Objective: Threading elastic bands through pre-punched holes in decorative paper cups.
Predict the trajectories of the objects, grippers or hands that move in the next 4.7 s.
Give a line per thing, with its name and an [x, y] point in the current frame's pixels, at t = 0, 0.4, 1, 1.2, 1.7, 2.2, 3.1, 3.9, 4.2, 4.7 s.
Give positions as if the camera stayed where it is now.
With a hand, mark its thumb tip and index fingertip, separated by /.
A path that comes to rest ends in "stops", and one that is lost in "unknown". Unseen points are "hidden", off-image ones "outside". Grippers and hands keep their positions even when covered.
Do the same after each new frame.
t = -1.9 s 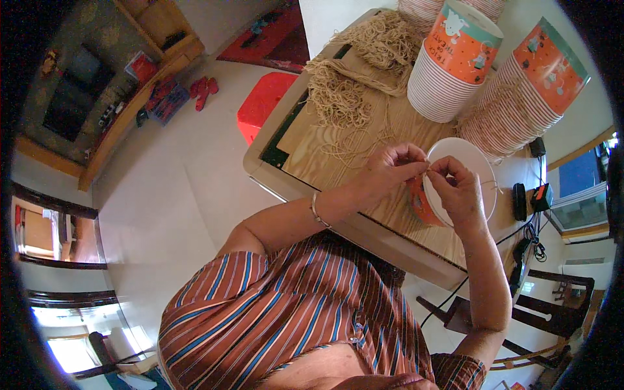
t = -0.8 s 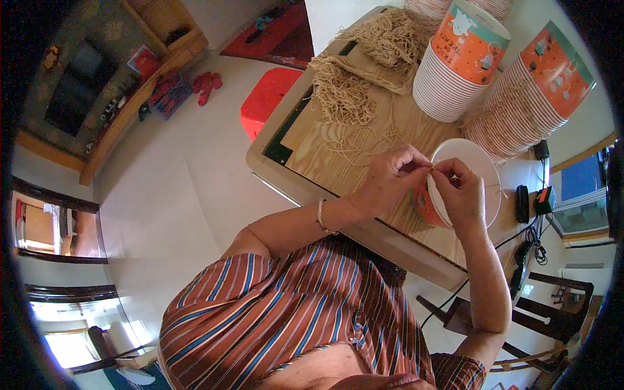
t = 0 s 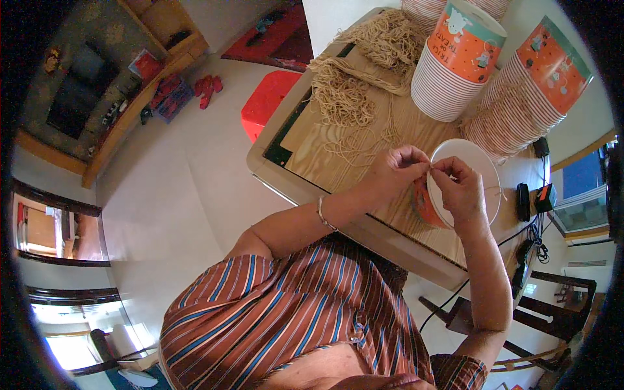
thin tan elastic band: [431, 166] [433, 167] [432, 166] [432, 165] [432, 165] [433, 165] [432, 166] [441, 175] [442, 174] [430, 171]
left hand: [425, 166]/[427, 167] [426, 170]/[429, 166] [422, 168]/[424, 165] [425, 169]/[425, 164] [425, 168]/[426, 168] [427, 163]/[428, 164] [429, 167]/[428, 159] [424, 179]/[428, 170] [423, 178]/[427, 172] [424, 170]/[426, 166]

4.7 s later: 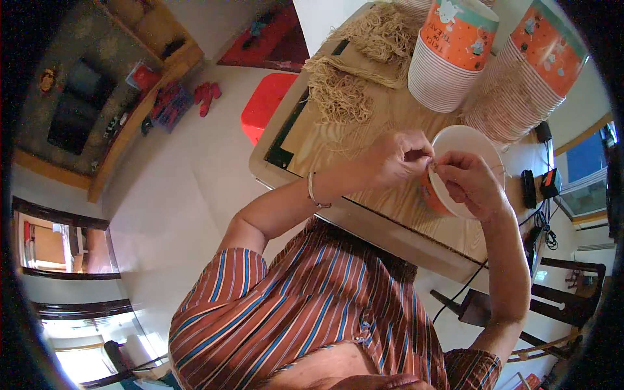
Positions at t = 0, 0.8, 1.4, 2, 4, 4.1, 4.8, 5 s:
right hand: [440, 166]/[440, 171] [439, 166]/[439, 171] [437, 165]/[436, 167] [440, 161]/[441, 157] [446, 159]/[446, 168] [446, 157]/[446, 166] [449, 160]/[448, 158] [446, 161]/[444, 154]

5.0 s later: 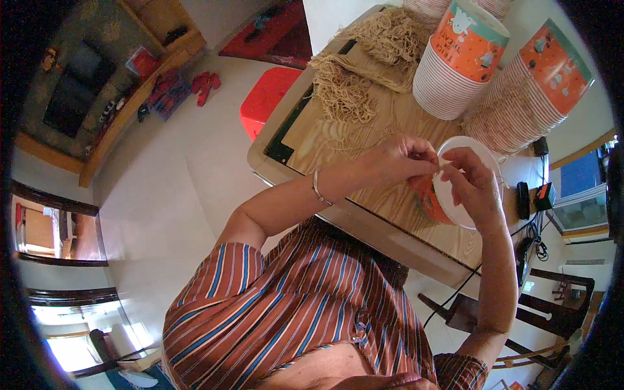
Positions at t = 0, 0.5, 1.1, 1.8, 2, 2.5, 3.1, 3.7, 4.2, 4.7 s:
right hand: [448, 168]/[446, 161] [448, 164]/[445, 169] [450, 161]/[451, 162] [447, 170]/[447, 170] [447, 170]/[449, 173] [444, 172]/[448, 175] [452, 172]/[453, 167] [450, 172]/[451, 171] [449, 172]/[450, 172] [450, 172]/[449, 177]

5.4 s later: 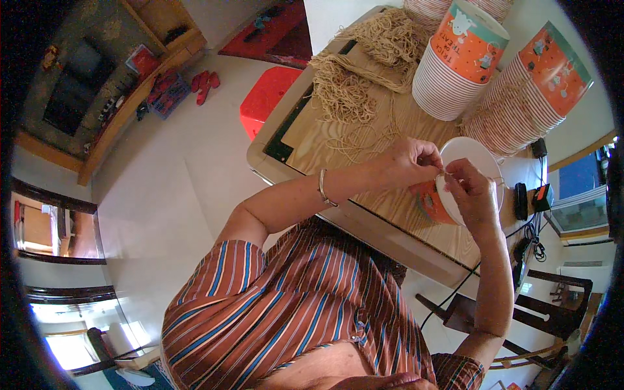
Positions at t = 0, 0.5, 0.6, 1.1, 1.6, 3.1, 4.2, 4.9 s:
right hand: [449, 177]/[448, 172] [447, 177]/[448, 172] [447, 176]/[447, 172] [448, 169]/[446, 174] [458, 165]/[460, 158] [447, 176]/[446, 179] [451, 175]/[452, 170] [448, 176]/[448, 174]

